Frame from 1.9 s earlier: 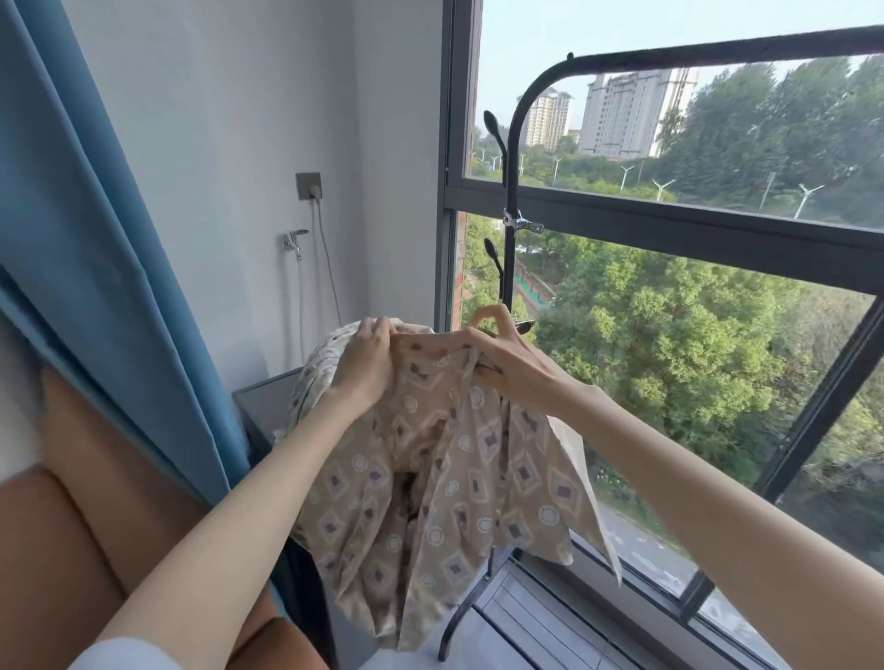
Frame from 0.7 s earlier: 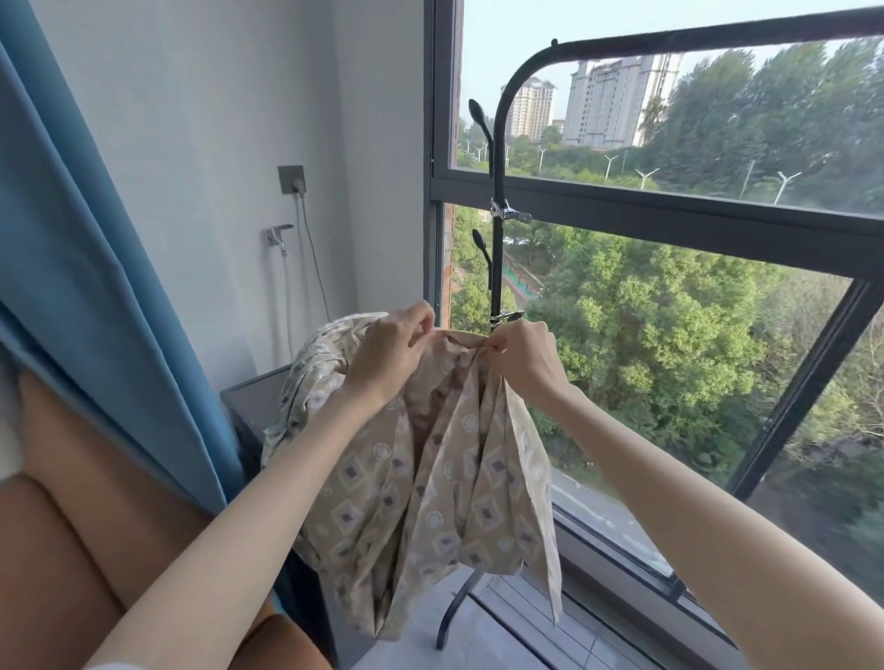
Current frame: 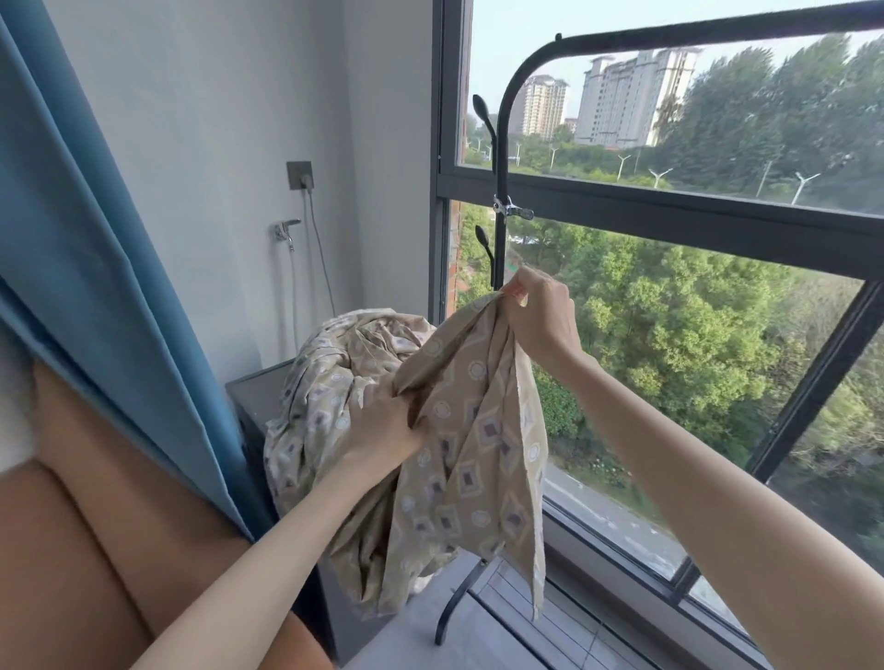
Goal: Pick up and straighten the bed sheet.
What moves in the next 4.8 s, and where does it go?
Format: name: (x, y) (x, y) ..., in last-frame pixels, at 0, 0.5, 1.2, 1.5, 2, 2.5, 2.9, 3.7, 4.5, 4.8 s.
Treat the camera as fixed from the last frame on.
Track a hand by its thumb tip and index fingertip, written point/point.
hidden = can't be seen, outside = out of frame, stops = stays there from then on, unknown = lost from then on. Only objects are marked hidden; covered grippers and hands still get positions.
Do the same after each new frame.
beige diamond-patterned bed sheet: (414, 456) (436, 434) (422, 473) (417, 470) (421, 455) (420, 461) (422, 460) (411, 449) (431, 445) (406, 465)
left hand: (429, 415)/(416, 412) (408, 364)/(411, 372) (430, 313)/(444, 315) (437, 338)/(437, 327) (347, 375)/(351, 378) (416, 399)/(391, 372) (393, 376)/(390, 377) (426, 421)/(410, 384) (364, 303)/(369, 305) (425, 308)/(430, 326)
right hand: (519, 295)/(508, 291) (571, 283)/(560, 276) (471, 345)/(478, 338) (502, 318)/(492, 324) (538, 277)/(519, 278) (516, 289)/(500, 290) (526, 295)/(514, 304) (502, 272)/(495, 275) (531, 332)/(515, 298) (444, 346)/(444, 321)

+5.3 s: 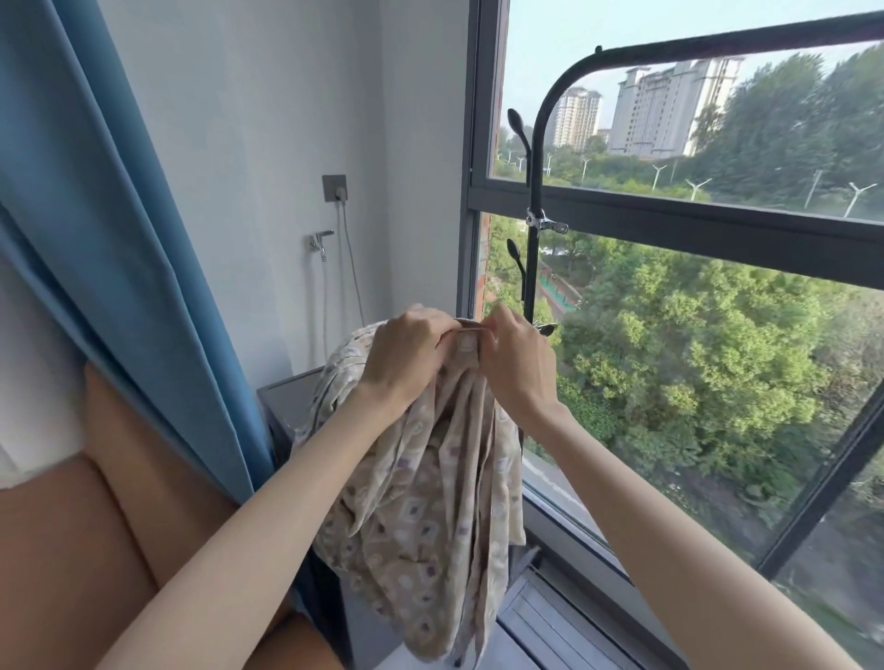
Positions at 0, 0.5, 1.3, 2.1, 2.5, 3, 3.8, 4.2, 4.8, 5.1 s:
beige diamond-patterned bed sheet: (425, 490) (442, 470) (436, 461) (443, 450) (445, 460) (436, 468) (439, 464) (441, 457) (435, 450) (434, 458)
left hand: (457, 328)/(461, 327) (407, 409)/(401, 406) (459, 427)/(473, 429) (338, 386)/(342, 348) (313, 425)/(321, 385) (282, 418)/(291, 416) (344, 354)/(331, 344) (281, 393)/(295, 359) (444, 397)/(413, 354) (405, 398)/(416, 364)
right hand: (492, 323)/(491, 331) (570, 289)/(560, 277) (562, 298)/(562, 298) (594, 328)/(590, 326) (573, 311)/(567, 310) (592, 333)/(588, 332) (613, 346)/(609, 344) (607, 316)/(603, 315) (516, 279)/(508, 280) (528, 276)/(520, 279)

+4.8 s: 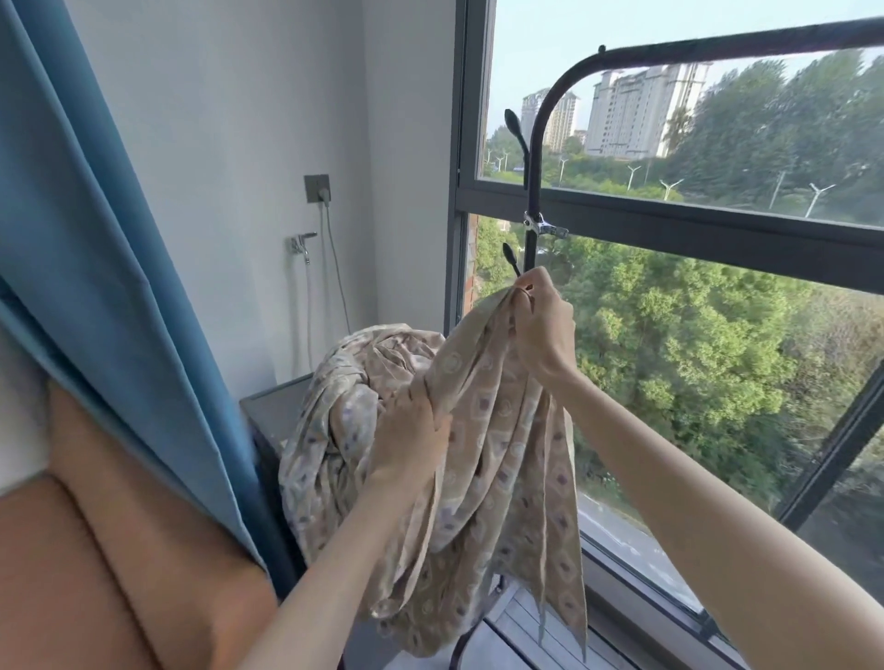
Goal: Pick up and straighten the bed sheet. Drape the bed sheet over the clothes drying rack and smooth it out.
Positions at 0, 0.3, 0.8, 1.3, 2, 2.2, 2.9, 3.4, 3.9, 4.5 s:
beige diamond-patterned bed sheet: (442, 470) (443, 479) (441, 485) (434, 497) (407, 478) (412, 445) (600, 424) outside hidden hidden
left hand: (449, 412)/(415, 367) (408, 414)/(420, 379) (401, 388)/(390, 365) (365, 325)/(381, 338) (377, 269)/(388, 287) (387, 284)/(360, 266) (361, 149)/(365, 142) (484, 36)/outside unknown
right hand: (525, 289)/(515, 289) (538, 285)/(529, 288) (540, 296)/(532, 293) (509, 349)/(511, 353) (509, 450)/(496, 450) (584, 371)/(563, 368) outside unknown

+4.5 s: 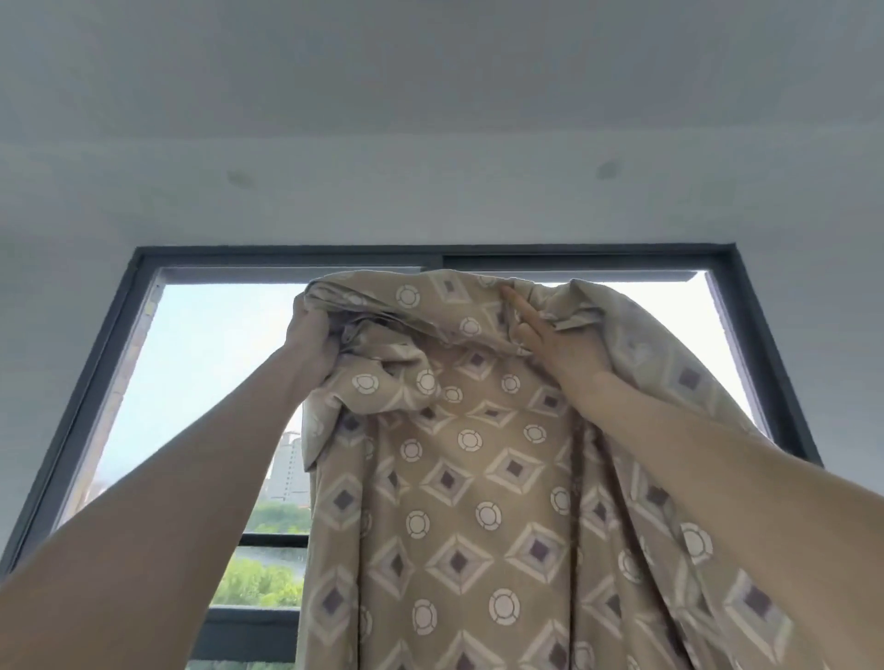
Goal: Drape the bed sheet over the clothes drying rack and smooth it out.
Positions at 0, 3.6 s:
beige diamond-patterned bed sheet: (504, 539) (504, 585)
left hand: (334, 312)/(339, 292) (417, 475)/(399, 455)
right hand: (559, 378)/(524, 326) (497, 442)/(487, 415)

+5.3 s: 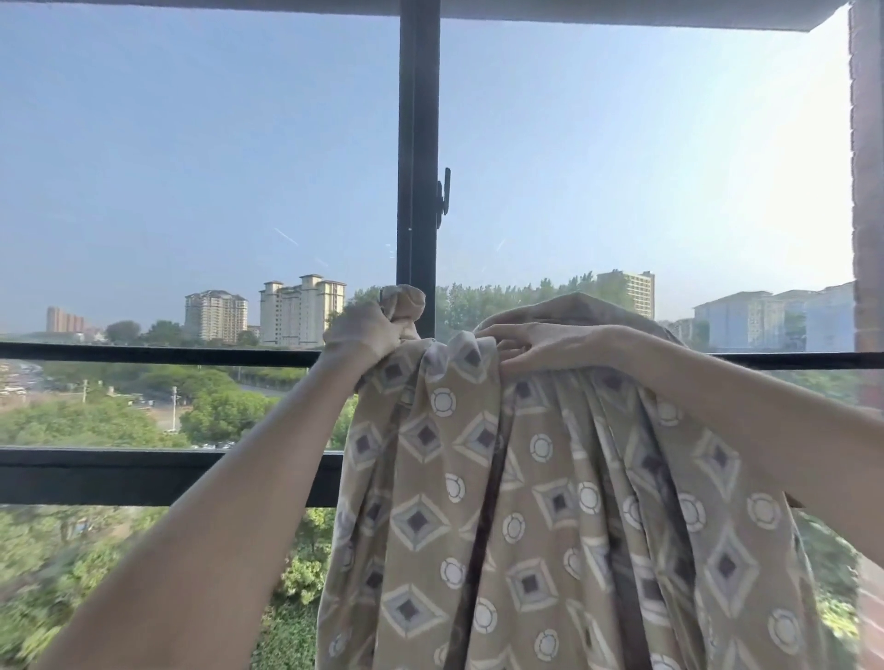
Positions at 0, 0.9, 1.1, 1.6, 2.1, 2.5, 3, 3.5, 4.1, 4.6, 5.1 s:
beige diamond-patterned bed sheet: (552, 525) (538, 562) (529, 594) (525, 609) (575, 477) (577, 507) (561, 506) (570, 509) (641, 490) (662, 502) (673, 516)
left hand: (407, 320)/(374, 313) (496, 363)/(460, 355) (497, 361)/(453, 365) (518, 368)/(449, 387) (501, 312)/(449, 354) (511, 310)/(484, 310) (650, 354)/(611, 346) (645, 354)/(607, 350) (740, 313)/(705, 285) (672, 332)/(646, 343) (782, 356)/(759, 324)
right hand: (496, 371)/(475, 345) (559, 383)/(583, 333) (569, 487)/(681, 396) (722, 468)/(686, 406) (677, 188)/(644, 174) (597, 306)/(605, 292) (694, 329)/(706, 320) (707, 418)/(739, 367) (813, 242)/(789, 240) (809, 307)/(782, 300) (793, 324)/(797, 318)

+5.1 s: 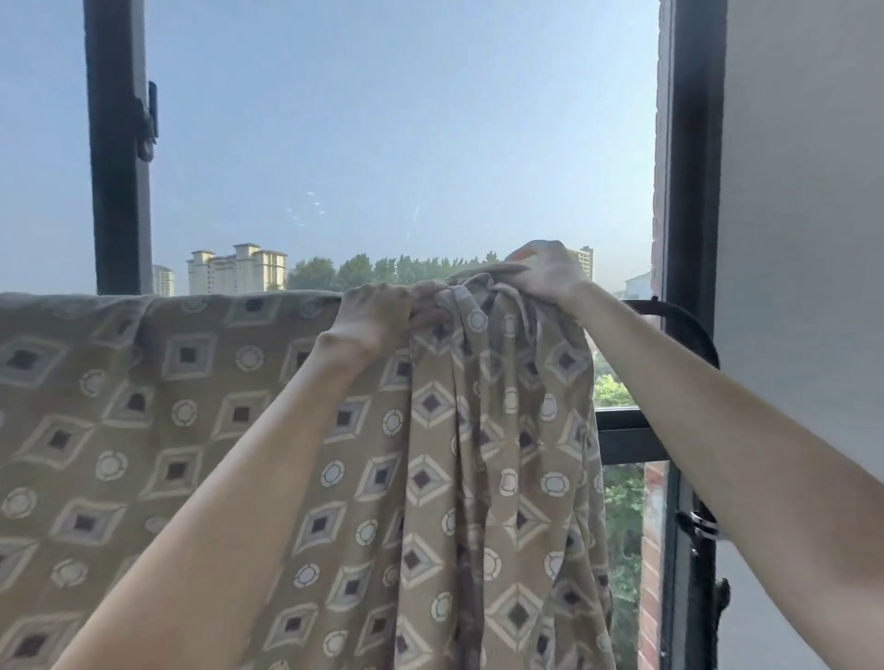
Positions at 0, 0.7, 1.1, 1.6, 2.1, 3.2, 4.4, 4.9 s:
beige diamond-patterned bed sheet: (318, 497) (275, 549) (318, 523) (359, 485) (385, 486) (452, 466) (325, 518) (228, 515)
left hand: (447, 308)/(445, 273) (442, 317)/(447, 266) (445, 303)/(442, 250) (384, 260)/(378, 233) (530, 307)/(508, 288) (473, 273)/(459, 292) (291, 275)/(263, 321) (39, 277)/(39, 305)
right hand: (489, 274)/(508, 270) (491, 412)/(536, 348) (580, 250)/(569, 223) (558, 301)/(557, 312) (600, 262)/(596, 275) (572, 196)/(605, 206) (386, 268)/(396, 308) (113, 286)/(156, 323)

